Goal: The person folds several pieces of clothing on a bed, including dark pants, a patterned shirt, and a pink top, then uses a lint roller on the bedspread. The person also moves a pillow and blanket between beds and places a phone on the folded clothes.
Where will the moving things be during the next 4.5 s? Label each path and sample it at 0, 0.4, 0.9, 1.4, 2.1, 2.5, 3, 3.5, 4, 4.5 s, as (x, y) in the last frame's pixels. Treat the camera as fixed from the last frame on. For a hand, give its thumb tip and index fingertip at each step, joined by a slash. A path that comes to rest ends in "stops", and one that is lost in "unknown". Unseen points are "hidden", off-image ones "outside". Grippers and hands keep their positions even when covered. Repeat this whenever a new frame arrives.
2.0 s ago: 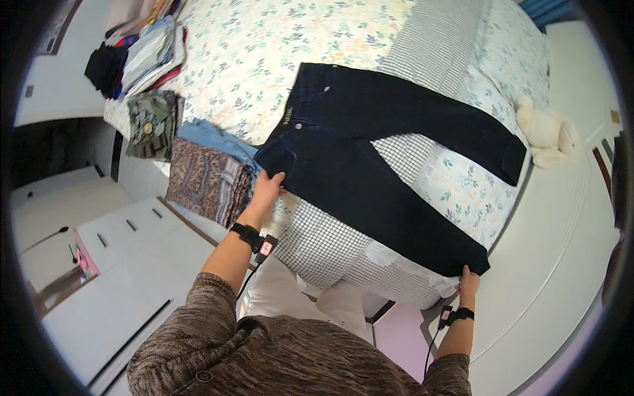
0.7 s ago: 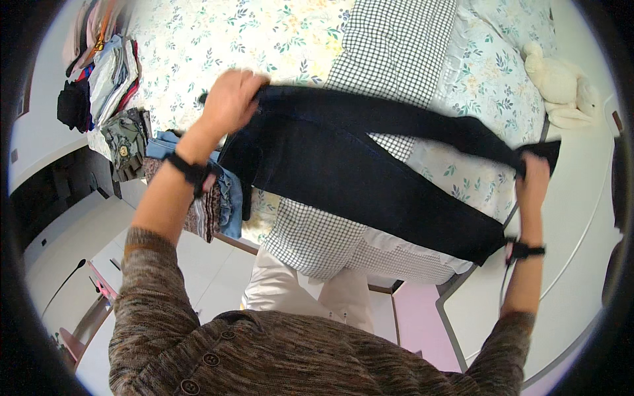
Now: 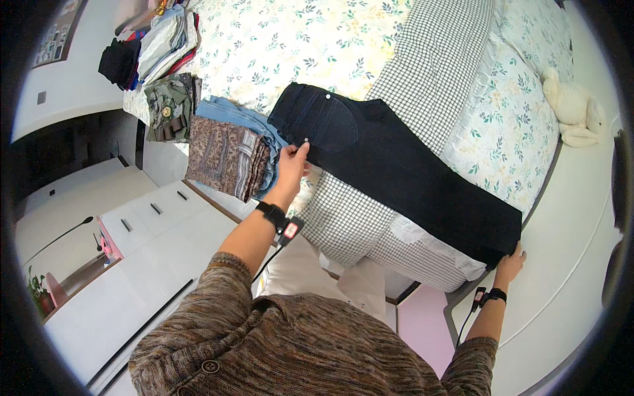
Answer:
dark navy jeans: (396, 168) (410, 182) (411, 183) (383, 174) (377, 175) (407, 152) (355, 108) (411, 157) (412, 159) (400, 159)
left hand: (306, 144)/(302, 152) (299, 148)/(299, 150) (220, 105)/(231, 101) (193, 117)/(204, 114) (195, 100)/(206, 91) (273, 99)/(281, 93) (280, 100)/(283, 89) (389, 199)/(402, 198) (378, 134)/(370, 127) (353, 171)/(356, 157)
right hand: (510, 256)/(521, 241) (507, 261)/(509, 252) (496, 254)/(499, 247) (469, 239)/(478, 240) (499, 246)/(501, 234) (517, 255)/(520, 244) (367, 142)/(391, 129) (468, 203)/(451, 189) (435, 196)/(448, 190) (350, 179)/(367, 157)

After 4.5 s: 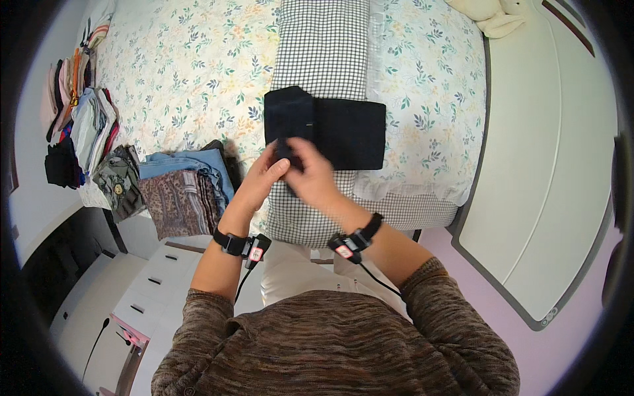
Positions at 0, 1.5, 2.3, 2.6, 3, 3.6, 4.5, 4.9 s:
dark navy jeans: (322, 129) (320, 131) (270, 166) (200, 209) (213, 206) (185, 225) (192, 186) (185, 196)
left hand: (281, 160)/(283, 147) (272, 140)/(269, 140) (223, 186)/(222, 170) (181, 256)/(175, 239) (236, 248)/(238, 237) (186, 236)/(200, 220) (198, 214)/(206, 205) (167, 204)/(146, 199)
right hand: (285, 169)/(291, 141) (357, 149)/(357, 135) (338, 173)/(332, 159) (231, 192)/(230, 163) (232, 211)/(247, 197) (147, 238)/(155, 215) (203, 157)/(207, 130) (188, 218)/(170, 197)

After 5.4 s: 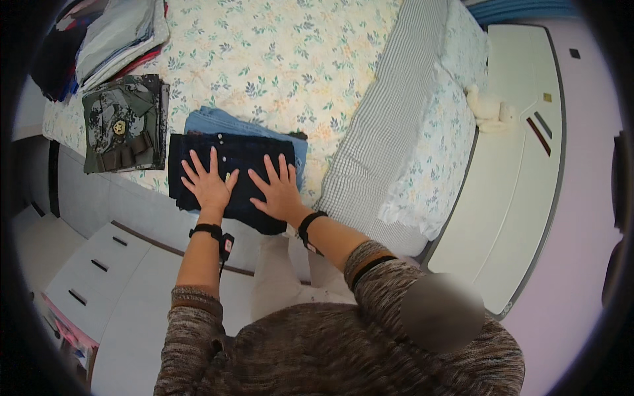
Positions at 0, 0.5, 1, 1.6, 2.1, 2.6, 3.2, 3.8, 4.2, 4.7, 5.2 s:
folded camouflage uniform with cap and belt: (125, 125) (125, 125) (125, 125) (125, 125) (125, 125) (125, 125) (125, 125) (125, 125) (124, 125) (138, 125) (130, 129)
right hand: (256, 199)/(252, 172) (311, 229)/(306, 220) (317, 227)/(317, 212) (350, 225)/(347, 207) (275, 227)/(265, 198) (280, 208)/(285, 180) (294, 213)/(291, 189) (257, 194)/(268, 180) (167, 160)/(186, 151) (167, 126)/(190, 129) (159, 120)/(171, 118)

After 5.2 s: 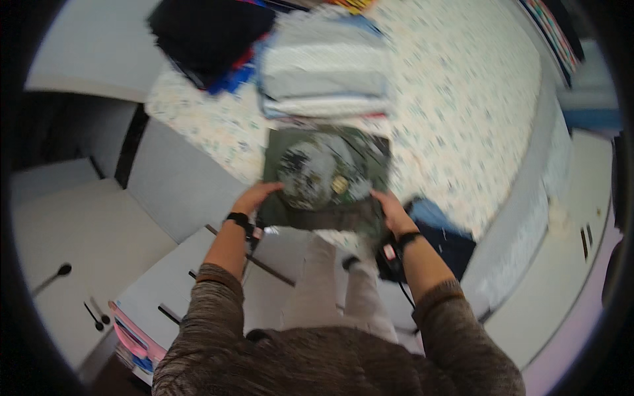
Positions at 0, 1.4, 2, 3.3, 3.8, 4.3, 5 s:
dark navy jeans: (434, 252) (423, 254) (424, 253) (450, 124) stops
stack of folded leopard-print and blue pants: (428, 215) (423, 210) (414, 203) (414, 163) (419, 92) (435, 148) (435, 148)
left hand: (280, 183)/(282, 186) (408, 230)/(397, 234) (409, 228)/(395, 229) (429, 118)/(410, 95) (433, 144)/(409, 102) (377, 198)/(374, 165) (257, 257)/(249, 246)
right hand: (373, 190)/(372, 185) (453, 263)/(446, 258) (446, 256)/(437, 255) (467, 159)/(484, 145) (453, 139)/(466, 123) (450, 139)/(462, 126) (433, 252)/(432, 248)

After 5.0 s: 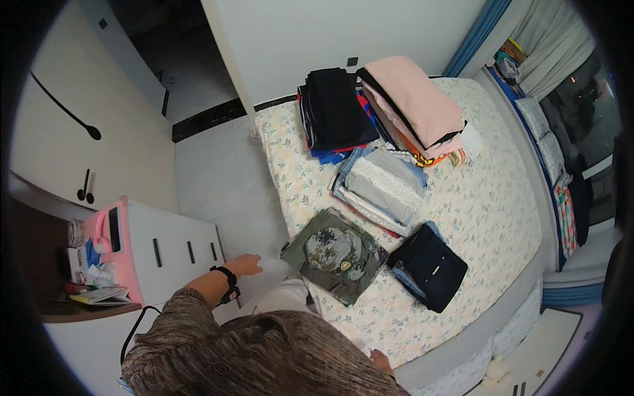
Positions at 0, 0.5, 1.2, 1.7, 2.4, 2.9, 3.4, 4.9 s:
left hand: (262, 269)/(258, 259) (230, 273)/(228, 262) (202, 219)/(203, 217) (193, 174)/(197, 172) (180, 111)/(181, 114) (192, 64)/(195, 64) (276, 24)/(283, 27) (412, 61)/(412, 68)
right hand: (374, 349)/(374, 348) (366, 367)/(366, 366) (347, 287)/(352, 287) (334, 260)/(333, 265) (312, 152)/(320, 155) (282, 136)/(289, 139) (311, 85)/(310, 92) (401, 88)/(406, 101)

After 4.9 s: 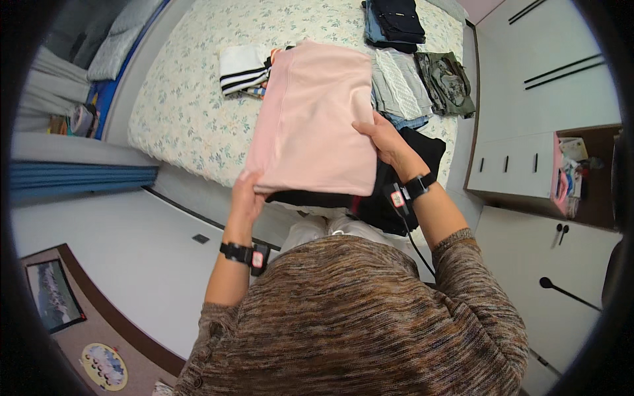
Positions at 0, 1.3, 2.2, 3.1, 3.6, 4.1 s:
folded pink top: (315, 121) (312, 117) (305, 99) stops
left hand: (261, 170)/(265, 164) (305, 118)/(301, 87) (310, 104)/(307, 76) (320, 106)/(315, 80) (207, 133)/(207, 129) (158, 195)/(161, 201)
right hand: (356, 126)/(353, 115) (308, 136)/(320, 106) (298, 145)/(322, 124) (311, 156)/(332, 137) (337, 154)/(356, 144) (319, 117)/(333, 109)

